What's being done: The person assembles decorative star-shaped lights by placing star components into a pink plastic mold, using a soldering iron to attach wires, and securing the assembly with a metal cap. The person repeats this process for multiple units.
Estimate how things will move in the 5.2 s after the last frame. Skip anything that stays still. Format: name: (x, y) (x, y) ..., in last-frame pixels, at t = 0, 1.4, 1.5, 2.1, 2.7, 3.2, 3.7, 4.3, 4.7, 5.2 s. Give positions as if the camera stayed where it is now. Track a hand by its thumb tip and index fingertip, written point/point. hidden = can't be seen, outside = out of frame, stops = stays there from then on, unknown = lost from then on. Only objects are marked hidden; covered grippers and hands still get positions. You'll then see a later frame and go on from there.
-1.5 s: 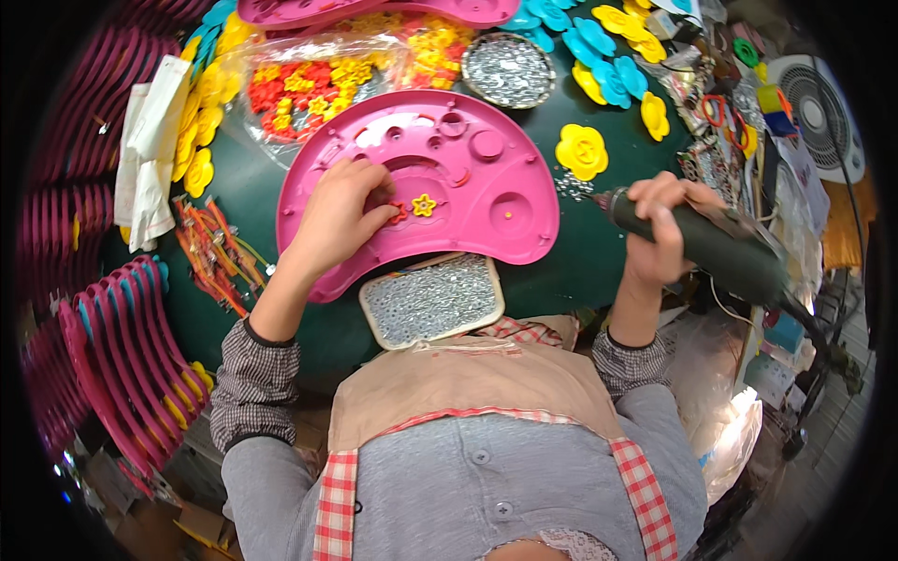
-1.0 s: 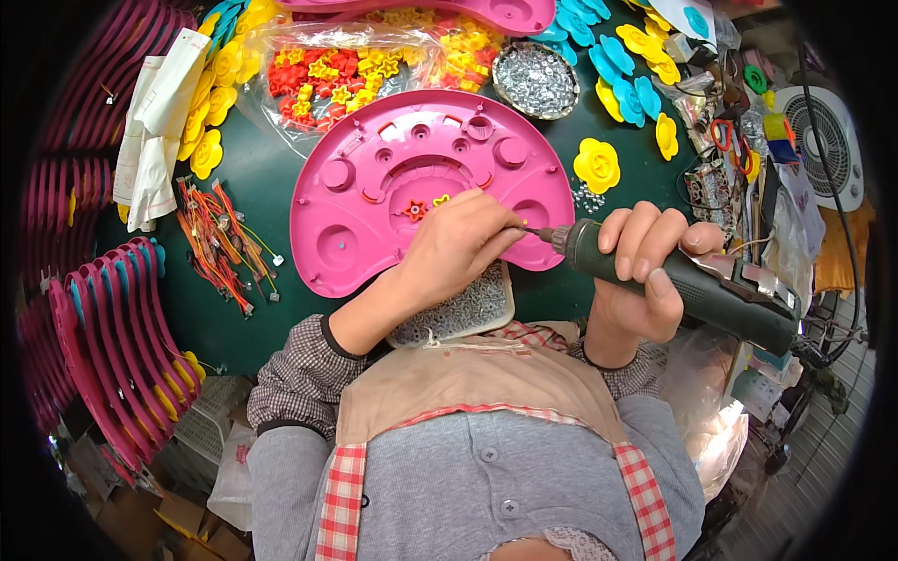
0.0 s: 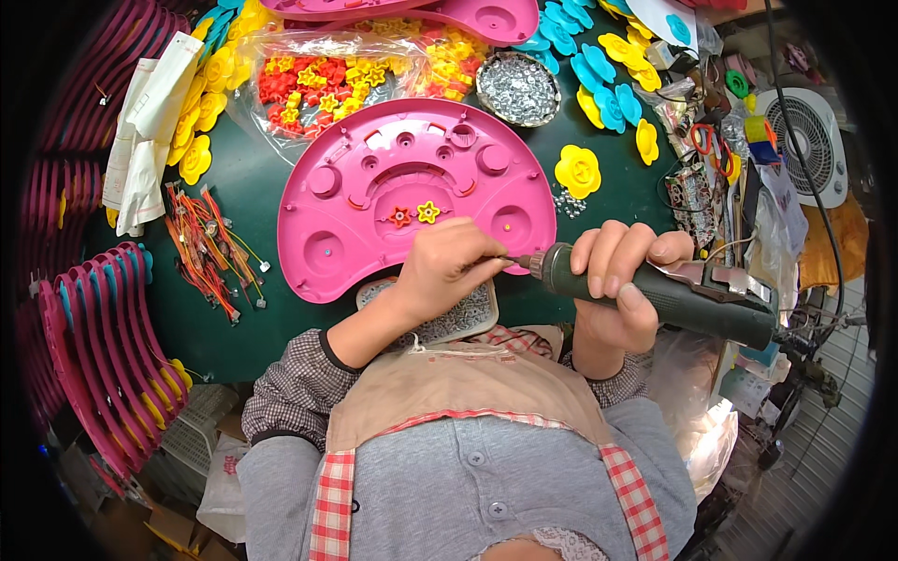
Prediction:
dark green electric screwdriver: (657, 292) (700, 261) (700, 267) (620, 288) (551, 289) (514, 264) (409, 222) (375, 206) (456, 285) (503, 299)
left hand: (501, 266)/(497, 253) (510, 247)/(510, 225) (521, 244)/(522, 221) (470, 266)/(450, 256) (436, 275)/(415, 268) (420, 272)/(398, 264) (451, 311)/(449, 302) (444, 321)/(434, 311) (391, 293)/(377, 289) (408, 296)/(392, 287)
right hand: (615, 292)/(660, 247) (647, 223)/(684, 197) (655, 233)/(693, 204) (586, 295)/(638, 234) (514, 295)/(553, 218) (457, 268)/(487, 193) (346, 243)/(342, 190) (319, 252)/(305, 222) (419, 314)/(428, 228) (448, 317)/(472, 244)

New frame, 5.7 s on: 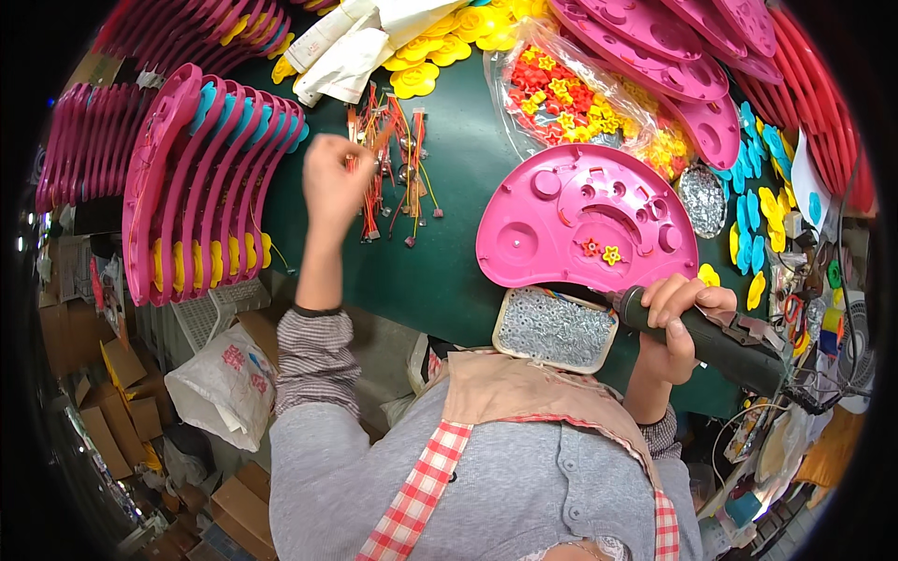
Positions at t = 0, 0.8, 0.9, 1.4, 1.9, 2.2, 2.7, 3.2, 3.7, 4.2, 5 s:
dark green electric screwdriver: (706, 338) (729, 363) (730, 359) (720, 319) (734, 370) (703, 380) (730, 393) (722, 315) (708, 283) (691, 372) (725, 325)
wire harness with orange circuit board: hidden (540, 207) (519, 220) (530, 235) (528, 233) (538, 239) (538, 239) (520, 227) (519, 227) (533, 237) (533, 237)
left hand: (366, 150)/(361, 150) (605, 228)/(612, 211) (603, 249)/(608, 234) (601, 262)/(604, 251) (600, 259)/(605, 248) (613, 283)/(627, 267) (607, 338)/(618, 324) (575, 253)/(579, 239) (576, 251)/(581, 237) (578, 326)/(583, 315) (577, 315)/(583, 287)
right hand: (668, 323)/(708, 293) (694, 332)/(732, 313) (693, 324)/(732, 308) (676, 280)/(709, 265) (693, 335)/(727, 319) (662, 346)/(695, 337) (701, 388)/(738, 361) (664, 277)/(704, 256) (648, 251)/(681, 232) (638, 352)/(674, 330) (670, 294)/(712, 271)

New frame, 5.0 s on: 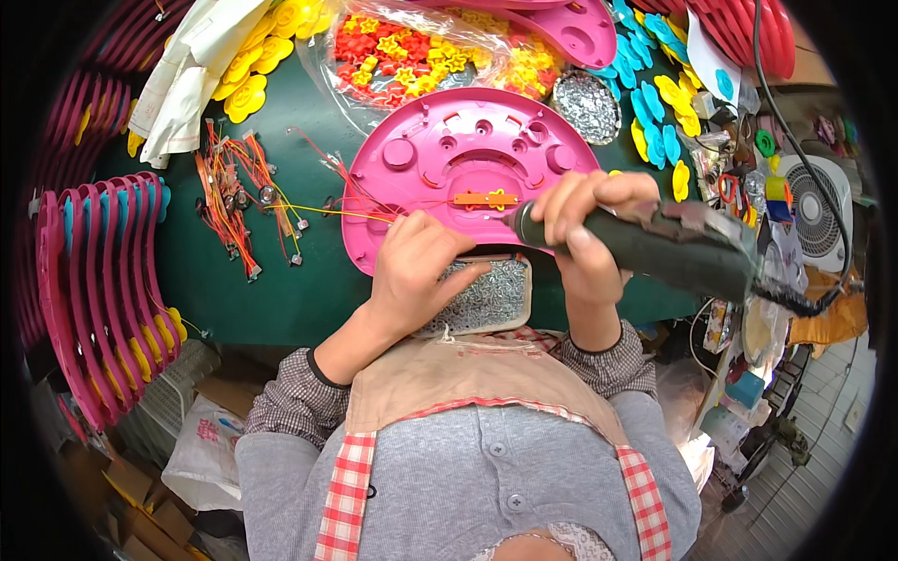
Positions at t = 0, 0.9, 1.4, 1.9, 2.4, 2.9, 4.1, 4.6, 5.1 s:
dark green electric screwdriver: (645, 244) (640, 206) (667, 246) (663, 251) (664, 256) (677, 250) (711, 244) (704, 228) (677, 181)
pink crescent-shaped plastic toy shell: (474, 177) (474, 177) (474, 177) (474, 177) (472, 181) (469, 188) (471, 200) stops
wire harness with orange circuit board: (400, 210) (400, 210) (396, 211) (392, 212) (460, 166) (464, 171) (434, 166) (463, 166) (463, 167)
left hand: (479, 275)/(472, 245) (356, 249)/(352, 233) (347, 204)/(349, 173) (313, 232)/(324, 205) (525, 131)/(523, 118) (532, 145)/(530, 134) (566, 199)/(552, 182) (532, 202)/(535, 167) (529, 201)/(531, 175)
right hand: (561, 228)/(607, 185) (585, 193)/(616, 146) (619, 225)/(649, 194) (610, 227)/(642, 202) (602, 226)/(637, 206) (623, 223)/(657, 200) (704, 238)/(738, 199) (644, 185)/(688, 167) (623, 142)/(657, 125)

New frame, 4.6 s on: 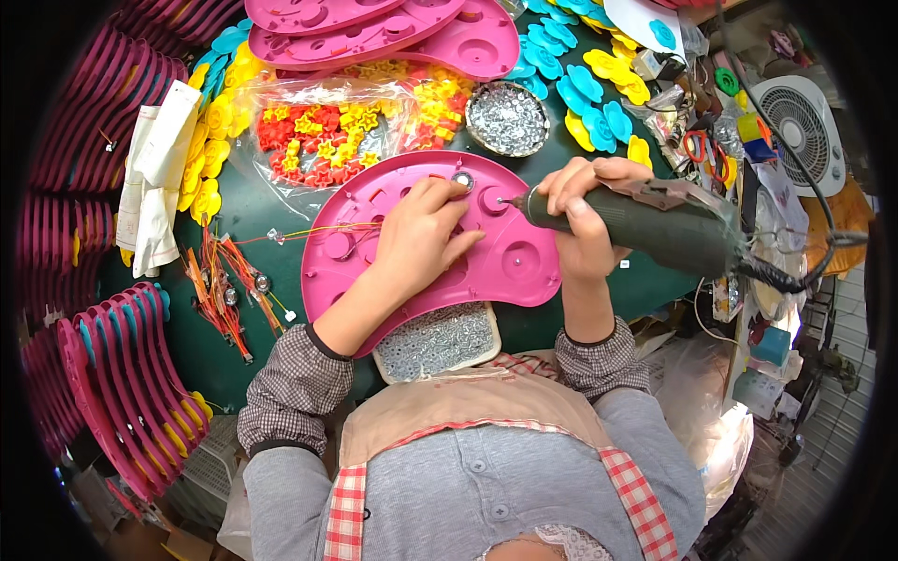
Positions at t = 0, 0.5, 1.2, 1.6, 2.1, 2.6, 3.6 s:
dark green electric screwdriver: (640, 222) (598, 177) (534, 70) (541, 85) (631, 158) (666, 208) (604, 170)
left hand: (474, 235)/(466, 201) (471, 234)/(464, 210) (470, 221)/(467, 205) (469, 213)/(468, 201) (466, 209)/(461, 189) (488, 204)/(483, 192) (499, 119)/(484, 120)
right hand: (559, 196)/(604, 159) (529, 155)/(559, 123) (478, 110)/(482, 87) (481, 120)/(486, 93) (570, 142)/(591, 101) (637, 196)/(662, 144) (539, 154)/(563, 118)

